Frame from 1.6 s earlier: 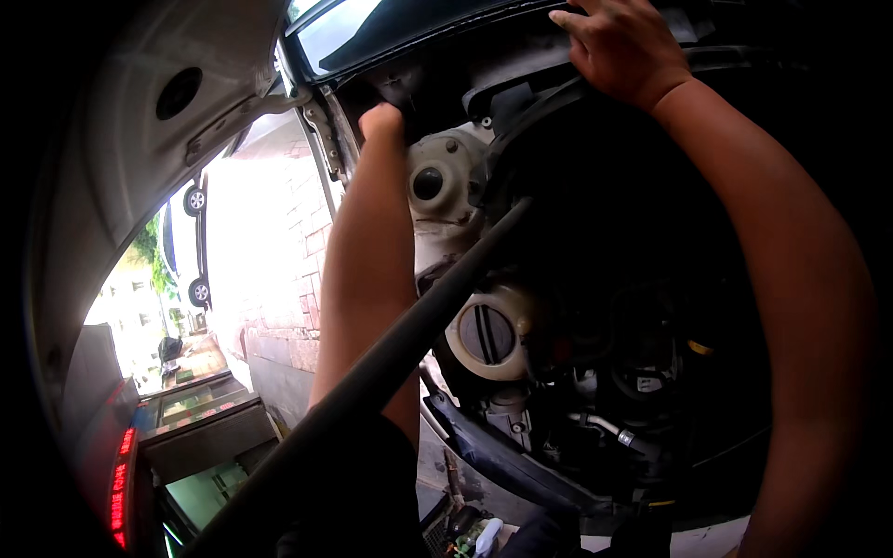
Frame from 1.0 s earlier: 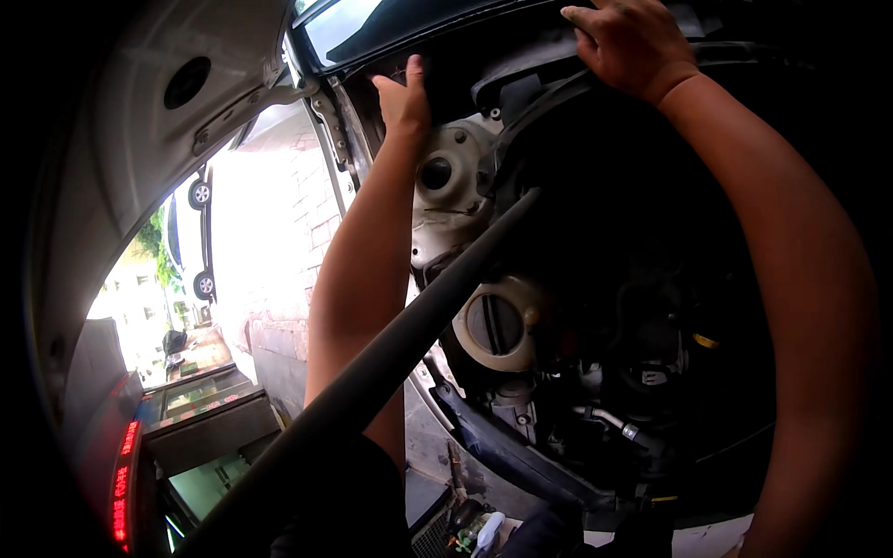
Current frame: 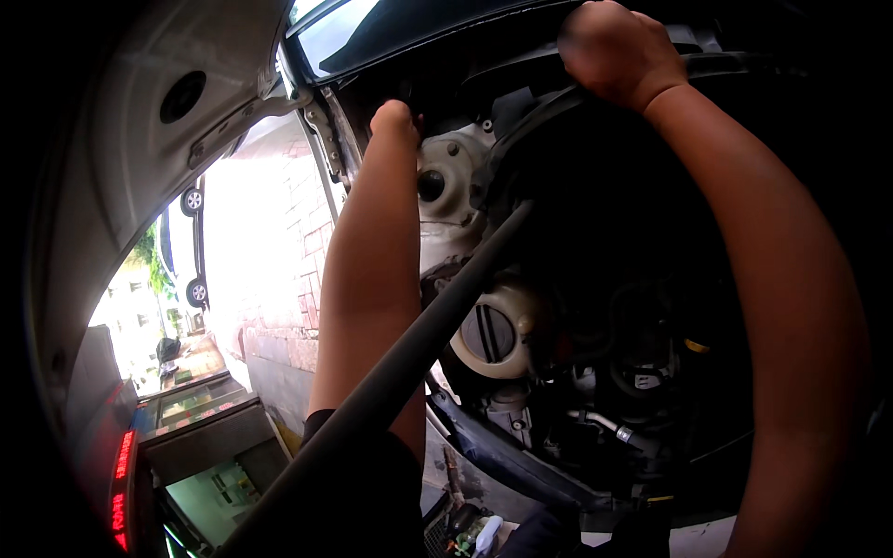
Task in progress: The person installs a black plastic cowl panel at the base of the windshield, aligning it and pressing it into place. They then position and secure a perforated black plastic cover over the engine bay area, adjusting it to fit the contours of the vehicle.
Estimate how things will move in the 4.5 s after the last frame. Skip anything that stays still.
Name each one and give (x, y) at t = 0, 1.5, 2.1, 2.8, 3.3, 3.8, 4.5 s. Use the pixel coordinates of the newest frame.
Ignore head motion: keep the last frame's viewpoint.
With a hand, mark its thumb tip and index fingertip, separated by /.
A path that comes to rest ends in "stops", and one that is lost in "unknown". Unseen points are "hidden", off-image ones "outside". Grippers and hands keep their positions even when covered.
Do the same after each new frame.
left hand: (414, 102)/(407, 106) (411, 129)/(400, 126) (415, 133)/(407, 128) (405, 131)/(395, 131) (375, 138)/(359, 115) (374, 116)/(357, 114) (373, 116)/(359, 116)
right hand: (570, 49)/(588, 46) (572, 60)/(561, 32) (561, 70)/(558, 37) (556, 75)/(559, 43) (556, 76)/(560, 50) (556, 73)/(567, 53) (703, 44)/(730, 20)

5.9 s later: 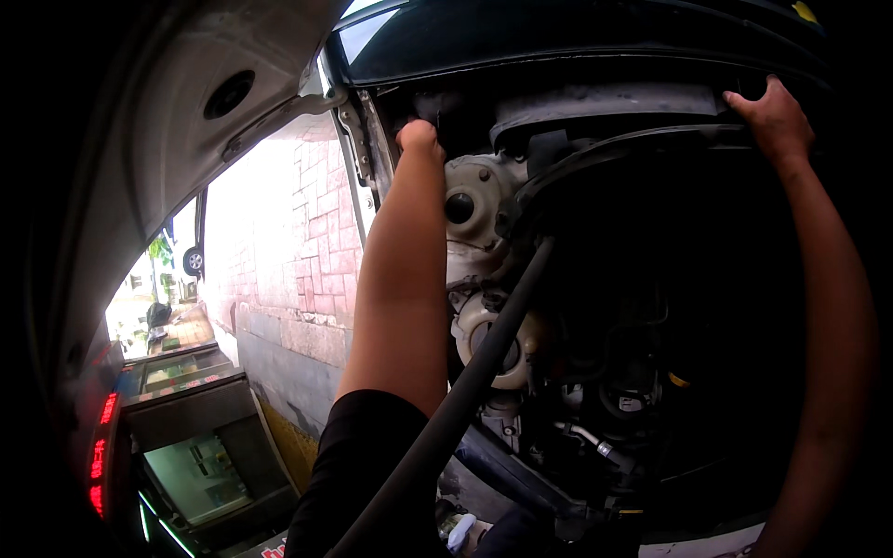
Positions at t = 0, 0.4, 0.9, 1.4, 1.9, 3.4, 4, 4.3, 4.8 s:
left hand: (424, 151)/(417, 142) (432, 149)/(425, 142) (429, 151)/(424, 143) (444, 142)/(431, 133) (431, 143)/(419, 135) (471, 158)/(463, 161) stops
right hand: (728, 90)/(762, 84) (726, 92)/(762, 81) (729, 95)/(772, 77) (735, 107)/(780, 90) (725, 100)/(772, 81) (741, 94)/(751, 80) (740, 99)/(751, 95) stops

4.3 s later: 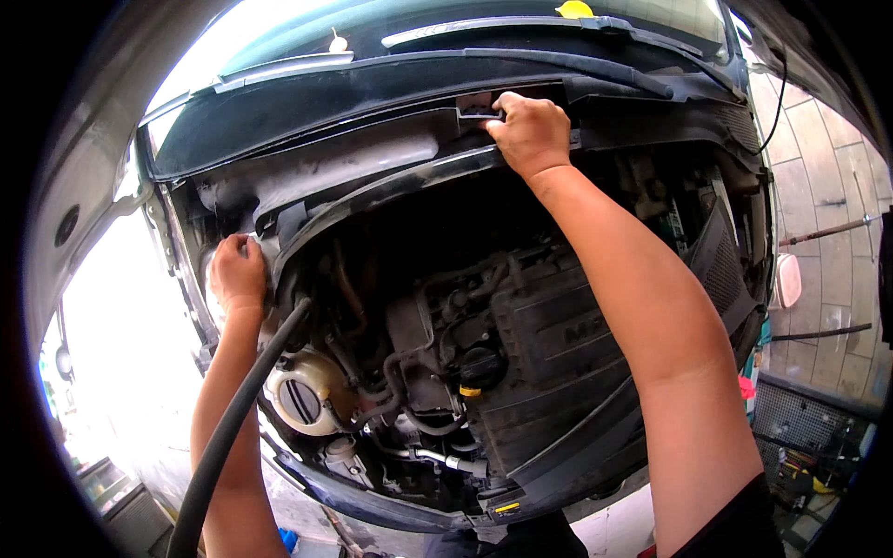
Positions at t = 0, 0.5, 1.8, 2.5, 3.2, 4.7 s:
left hand: (249, 239)/(244, 241) (251, 239)/(245, 240) (251, 234)/(244, 236) (258, 233)/(248, 234) (210, 190)/(218, 203) (225, 282)/(217, 255)
right hand: (489, 120)/(504, 115) (485, 119)/(509, 117) (481, 111)/(502, 109) (459, 113)/(489, 121) (470, 105)/(483, 118) (465, 105)/(485, 110)

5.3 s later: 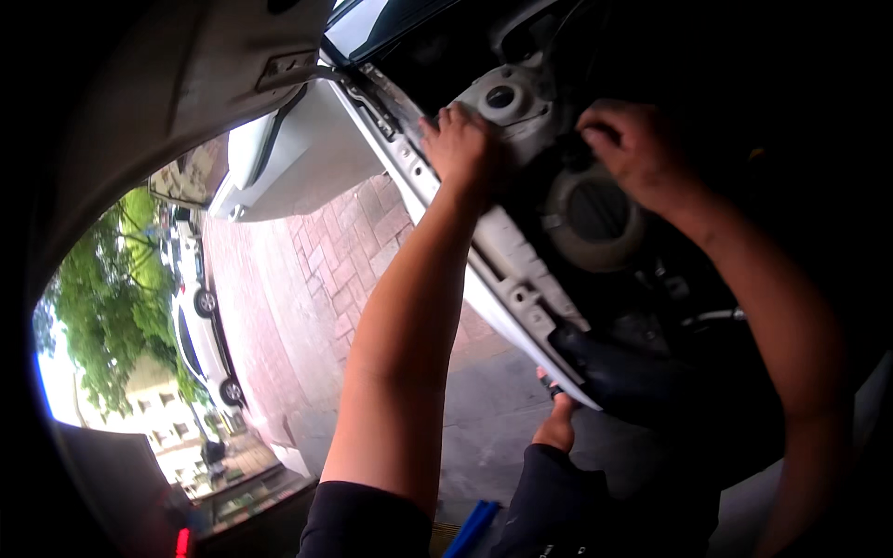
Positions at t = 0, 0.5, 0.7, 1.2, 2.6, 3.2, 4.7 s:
left hand: (481, 112)/(463, 101) (456, 127)/(453, 101) (453, 130)/(453, 105) (453, 137)/(455, 110) (456, 140)/(461, 114) (448, 137)/(451, 113) outside
right hand: (593, 122)/(589, 116) (461, 92)/(465, 86) (440, 78)/(440, 74) (423, 77)/(412, 67) (445, 85)/(443, 83) (509, 60)/(509, 35) (797, 132)/(817, 116)

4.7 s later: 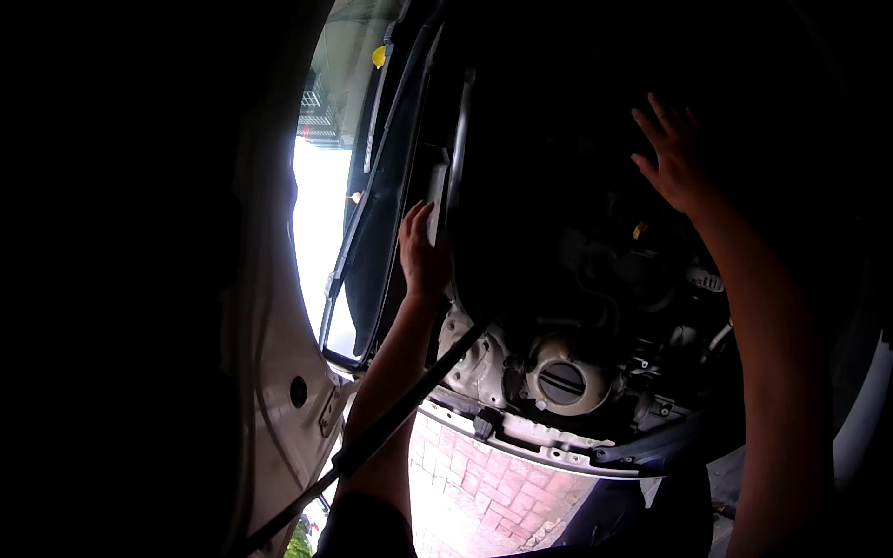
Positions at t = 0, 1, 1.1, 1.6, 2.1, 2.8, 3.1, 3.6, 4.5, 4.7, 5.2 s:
left hand: (444, 232)/(429, 206) (459, 220)/(449, 184) (460, 219)/(451, 182) (460, 219)/(450, 184) (460, 218)/(448, 185) (470, 215)/(449, 186) unknown
right hand: (639, 153)/(638, 111) (447, 134)/(449, 124) (447, 133)/(449, 121) (446, 127)/(453, 111) (443, 121)/(452, 108) (446, 120)/(453, 114) (437, 121)/(452, 116) (444, 118)/(448, 114) (438, 128)/(447, 118) (438, 127)/(452, 116) (447, 129)/(452, 135)

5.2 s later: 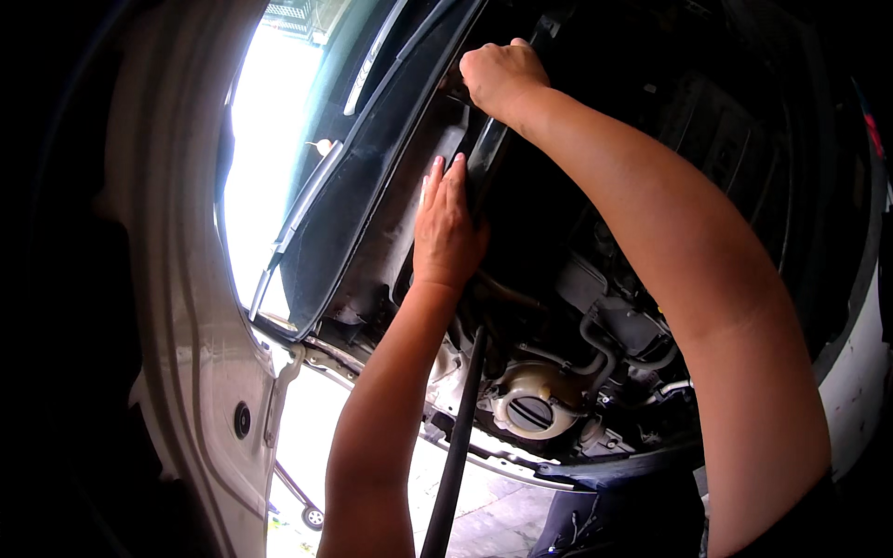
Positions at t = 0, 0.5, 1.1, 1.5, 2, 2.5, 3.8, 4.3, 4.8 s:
left hand: (479, 215)/(462, 155) (483, 217)/(465, 154) (476, 215)/(461, 161) (480, 206)/(468, 156) (487, 208)/(477, 174) (481, 203)/(469, 167) (477, 212)/(460, 174) (479, 206)/(462, 163) (470, 190)/(438, 150)
right hand: (478, 74)/(481, 84) (480, 68)/(486, 58) (492, 65)/(488, 67) (490, 61)/(491, 62) (424, 115)/(455, 91) (442, 91)/(469, 59) (423, 143)/(421, 133) (475, 106)/(467, 76) (595, 464)/(603, 441)

